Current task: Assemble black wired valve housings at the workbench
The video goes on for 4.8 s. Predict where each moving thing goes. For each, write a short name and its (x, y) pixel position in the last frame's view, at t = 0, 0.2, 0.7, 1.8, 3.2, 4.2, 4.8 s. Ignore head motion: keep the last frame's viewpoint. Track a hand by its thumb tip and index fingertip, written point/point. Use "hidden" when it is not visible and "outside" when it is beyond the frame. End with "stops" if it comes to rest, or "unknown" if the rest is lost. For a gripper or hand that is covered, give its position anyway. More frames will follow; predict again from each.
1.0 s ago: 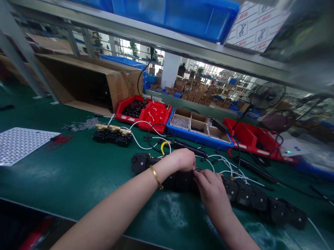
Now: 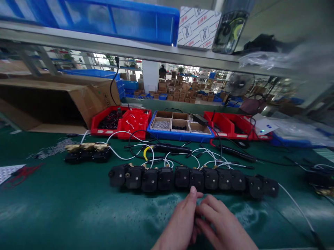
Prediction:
small black cap: hidden hidden (203, 197) (197, 182) hidden hidden hidden
left hand: (194, 185)/(204, 198) (196, 186)/(206, 211) (204, 190)/(202, 208) (190, 192)/(193, 168) (192, 178)/(196, 180) (223, 189)/(218, 201) (227, 204)/(223, 198)
right hand: (200, 219)/(190, 218) (203, 211)/(197, 212) (206, 200)/(201, 196) (201, 184)/(198, 181) (211, 202)/(207, 197) (221, 195)/(219, 186) (227, 201)/(225, 196)

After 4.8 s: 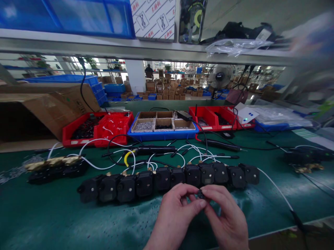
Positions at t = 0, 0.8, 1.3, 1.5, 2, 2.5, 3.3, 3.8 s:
small black cap: (200, 194) (189, 174) (188, 174) (189, 174) (188, 174) hidden hidden hidden
small black cap: hidden hidden hidden hidden hidden hidden (208, 202) (211, 192)
left hand: (204, 203)/(202, 196) (182, 173)/(188, 170) stops
right hand: (205, 200)/(202, 194) (193, 176)/(190, 182) (192, 175)/(192, 183) (192, 174)/(194, 184) (192, 174)/(191, 183) (211, 186)/(208, 190) (209, 205)/(203, 197) (214, 197)/(210, 188)

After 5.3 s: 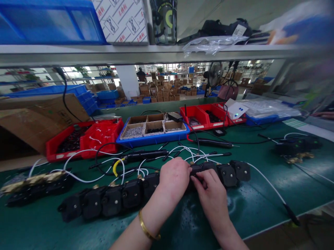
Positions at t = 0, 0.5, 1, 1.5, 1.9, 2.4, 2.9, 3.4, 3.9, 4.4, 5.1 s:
left hand: (190, 166)/(188, 171) (190, 167)/(188, 172) (189, 167)/(186, 172) (188, 167)/(187, 172) (188, 167)/(187, 172) (189, 168)/(187, 173) (188, 168)/(186, 171) (188, 167)/(186, 172) (188, 167)/(187, 172) (186, 171)/(206, 178) (205, 180)/(214, 181)
right hand: (194, 176)/(194, 179) (196, 177)/(191, 175) (193, 177)/(194, 180) (196, 176)/(191, 177) (198, 177)/(192, 176) (195, 176)/(191, 179) (194, 175)/(194, 179) (193, 174)/(194, 182) (192, 174)/(196, 189) (217, 199)/(212, 189) (216, 194)/(213, 189)

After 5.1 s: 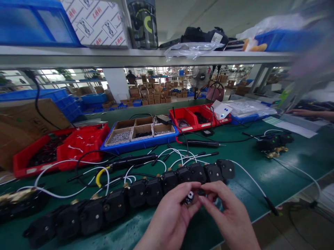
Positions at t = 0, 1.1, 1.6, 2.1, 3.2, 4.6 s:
small black cap: (201, 192) (194, 169) (193, 169) (193, 169) hidden hidden
left hand: (191, 182)/(199, 183) (191, 166)/(187, 168) (193, 166)/(186, 169) (193, 165)/(186, 168) (195, 168)/(187, 167) (193, 166)/(186, 169)
right hand: (201, 196)/(198, 191) (197, 171)/(194, 173) (196, 171)/(195, 175) (195, 171)/(194, 174) (196, 172)/(197, 176) (196, 172)/(193, 174)

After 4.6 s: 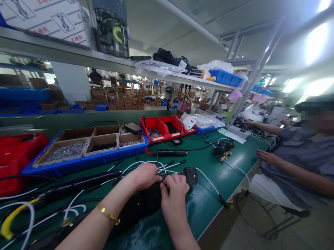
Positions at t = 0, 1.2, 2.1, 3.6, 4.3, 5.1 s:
left hand: (161, 178)/(155, 183) (161, 186)/(157, 185) (160, 181)/(155, 184) (162, 182)/(156, 182) stops

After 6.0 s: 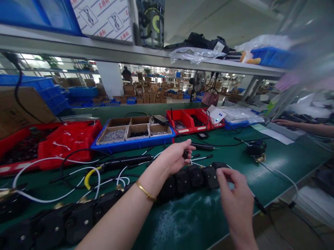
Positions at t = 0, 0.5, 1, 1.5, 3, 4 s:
small black cap: hidden (214, 168) (228, 168) (221, 165) (219, 166) (218, 168)
left hand: (191, 141)/(196, 153) (211, 149)/(226, 162) (217, 158)/(218, 160) (216, 163)/(216, 163) (215, 164)/(217, 163) (217, 166)/(212, 163)
right hand: (218, 171)/(217, 172) (218, 171)/(215, 170) (230, 170)/(227, 168) (223, 167)/(221, 170) (221, 169)/(219, 167) (220, 170)/(219, 171)

